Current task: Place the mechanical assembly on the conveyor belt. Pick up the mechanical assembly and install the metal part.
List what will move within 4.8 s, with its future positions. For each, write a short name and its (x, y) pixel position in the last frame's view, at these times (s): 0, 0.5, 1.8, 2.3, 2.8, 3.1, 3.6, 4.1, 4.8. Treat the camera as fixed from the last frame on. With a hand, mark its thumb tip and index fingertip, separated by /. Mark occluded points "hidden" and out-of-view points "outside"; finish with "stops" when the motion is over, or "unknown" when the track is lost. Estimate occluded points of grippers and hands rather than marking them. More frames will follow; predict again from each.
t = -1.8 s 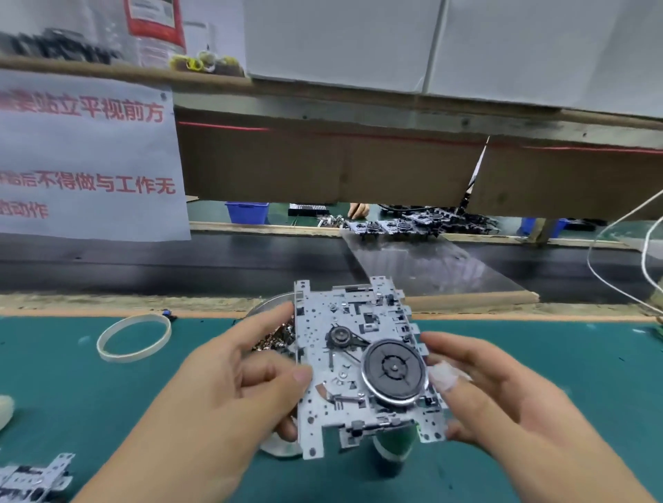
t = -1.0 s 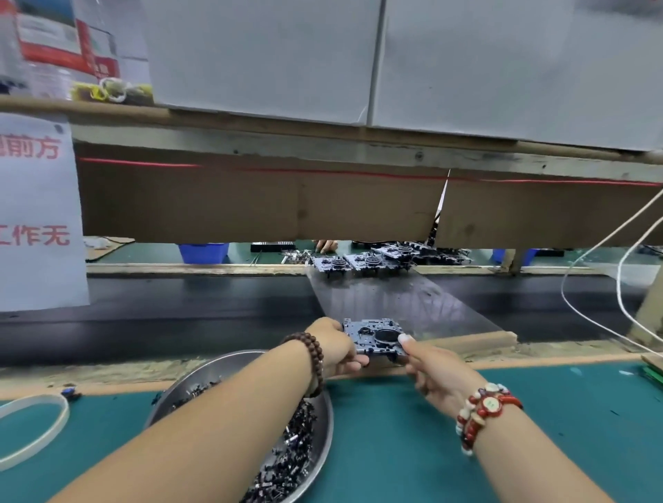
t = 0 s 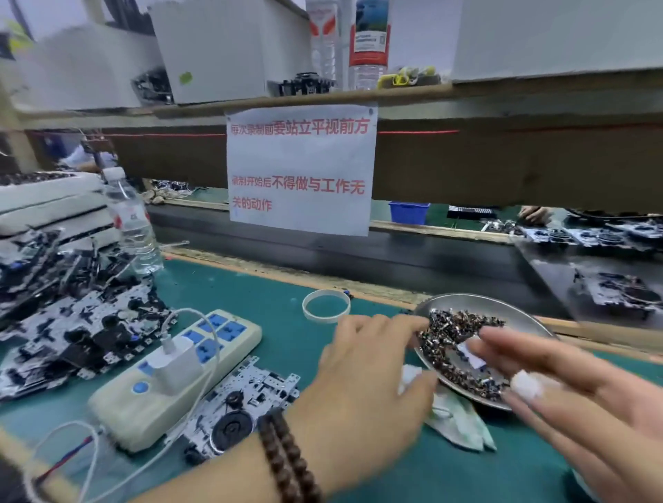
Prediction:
metal cassette mechanism with black flywheel: (240, 413) (255, 405) outside outside outside outside outside outside outside
tiny metal part: hidden hidden hidden hidden hidden (462, 402) (501, 456) stops
left hand: (446, 358)/(450, 303) (277, 406)/(257, 347) (406, 482)/(428, 427) unknown

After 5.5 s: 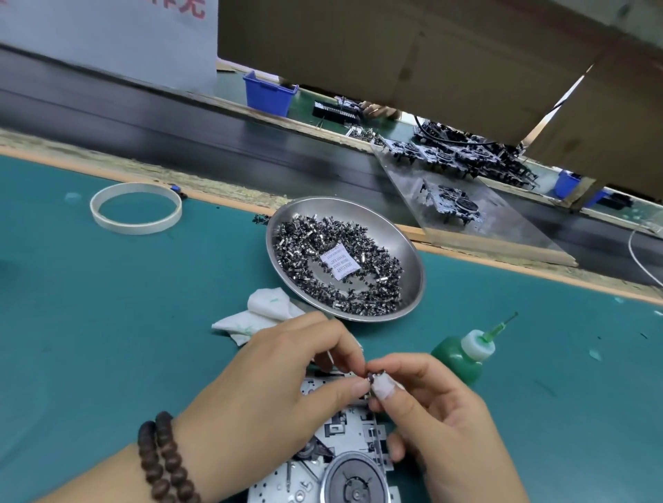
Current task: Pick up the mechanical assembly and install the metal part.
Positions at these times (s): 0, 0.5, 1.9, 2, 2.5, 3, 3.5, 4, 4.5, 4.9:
metal cassette mechanism with black flywheel: (324, 452) (325, 458) (323, 462) (323, 462) (324, 463) (323, 461) (321, 461) (317, 462) (309, 459) (309, 461)
tiny metal part: (371, 378) (369, 378) (360, 377) (359, 378) (360, 383) (357, 386) stops
left hand: (376, 388)/(370, 381) (372, 379)/(367, 388) (364, 377)/(361, 379) (365, 377)/(363, 381) (364, 375)/(362, 379) (365, 374)/(357, 385) (360, 373)/(354, 383) (356, 375)/(353, 383) (352, 370)/(349, 377) (356, 374)/(352, 383)
right hand: (353, 395)/(356, 373) (353, 392)/(358, 366) (358, 376)/(354, 369) (355, 378)/(353, 374) (353, 396)/(356, 373) (351, 396)/(348, 379) (349, 394)/(349, 404) (357, 384)/(347, 380) (341, 393)/(343, 386) (344, 393)/(347, 388)

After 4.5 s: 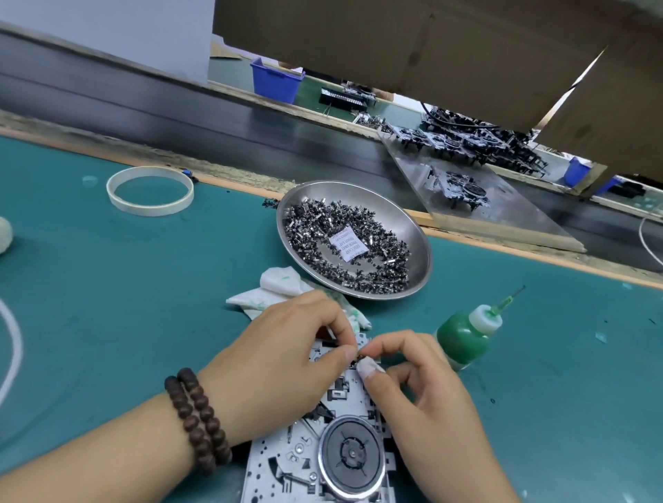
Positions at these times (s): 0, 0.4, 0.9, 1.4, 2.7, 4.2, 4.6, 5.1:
metal cassette mechanism with black flywheel: (321, 422) (322, 423) (322, 426) (321, 426) (317, 432) (327, 429) (328, 425) (333, 428)
left hand: (362, 342)/(359, 349) (365, 346)/(361, 354) (365, 348)/(359, 356) (363, 347)/(358, 356) (359, 338)/(352, 351) (359, 345)/(378, 349) (353, 354)/(377, 345) (361, 350)/(378, 366)
right hand: (351, 365)/(353, 356) (354, 364)/(357, 359) (358, 367)/(356, 367) (354, 361)/(356, 362) (352, 352)/(348, 350) (355, 357)/(352, 333) (357, 354)/(354, 324) (424, 389)/(431, 391)

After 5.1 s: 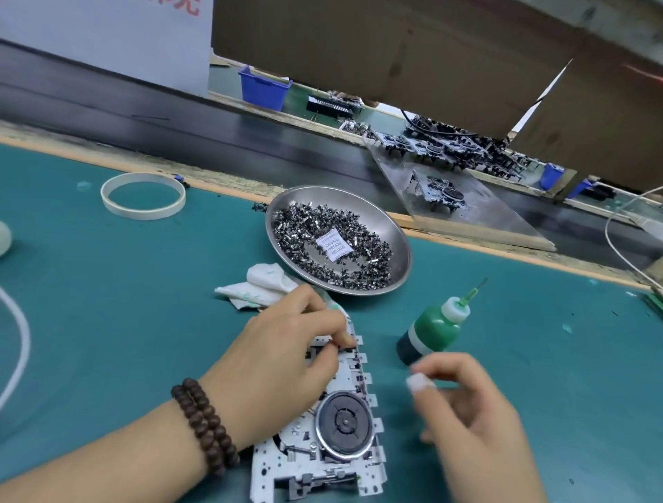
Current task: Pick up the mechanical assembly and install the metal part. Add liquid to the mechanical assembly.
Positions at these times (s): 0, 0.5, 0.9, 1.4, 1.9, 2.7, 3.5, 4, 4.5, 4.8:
metal cassette mechanism with black flywheel: (319, 410) (324, 405) (331, 407) (327, 405) (339, 409) (342, 403) (347, 409) stops
green squeeze bottle with needle tip: (431, 333) (427, 329) (458, 312) (461, 319) (461, 327) (460, 327) (466, 339) stops
left hand: (344, 340)/(360, 353) (307, 315)/(287, 332) (320, 326)/(292, 352) (313, 326)/(293, 354) (319, 336)/(310, 363) (323, 344)/(297, 373) (316, 338)/(290, 374) (317, 339)/(294, 373) stops
right hand: (402, 375)/(407, 374) (399, 351)/(406, 337) (482, 337)/(445, 296) (466, 350)/(451, 306) (507, 347)/(447, 316) (485, 375)/(442, 311) (482, 342)/(454, 317) (474, 341)/(452, 316) stops

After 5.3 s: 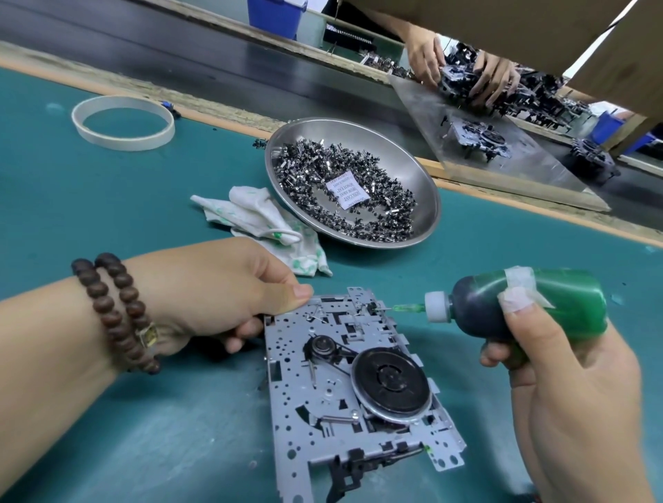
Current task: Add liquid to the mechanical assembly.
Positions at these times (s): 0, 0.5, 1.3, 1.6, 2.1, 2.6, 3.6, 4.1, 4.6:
green squeeze bottle with needle tip: (523, 303) (524, 304) (545, 298) (525, 301) hidden hidden hidden hidden hidden
left hand: (321, 296)/(292, 338) (322, 295)/(296, 336) (320, 293)/(297, 333) (326, 284)/(299, 316) unknown
right hand: (542, 303)/(501, 275) (544, 302)/(500, 276) (549, 297)/(534, 294) (539, 302)/(511, 292) unknown

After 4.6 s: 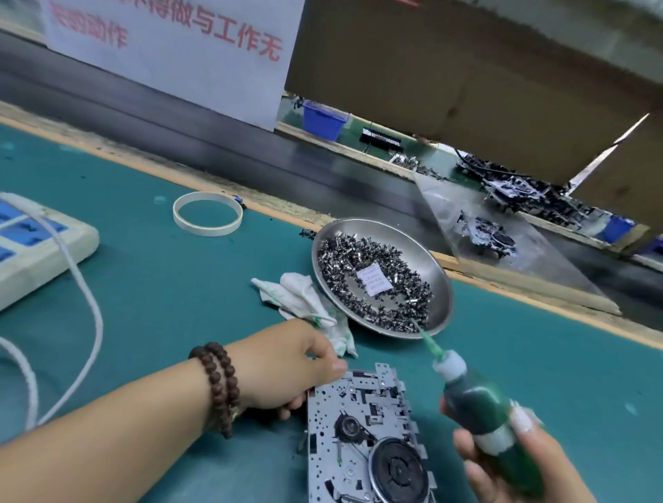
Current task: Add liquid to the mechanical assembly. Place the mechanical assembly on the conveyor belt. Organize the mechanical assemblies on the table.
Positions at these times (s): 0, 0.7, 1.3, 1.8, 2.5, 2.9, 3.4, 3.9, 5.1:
metal cassette mechanism with black flywheel: hidden (378, 305) (522, 280) (508, 267) (507, 245) (501, 232) (502, 224) (536, 198) hidden

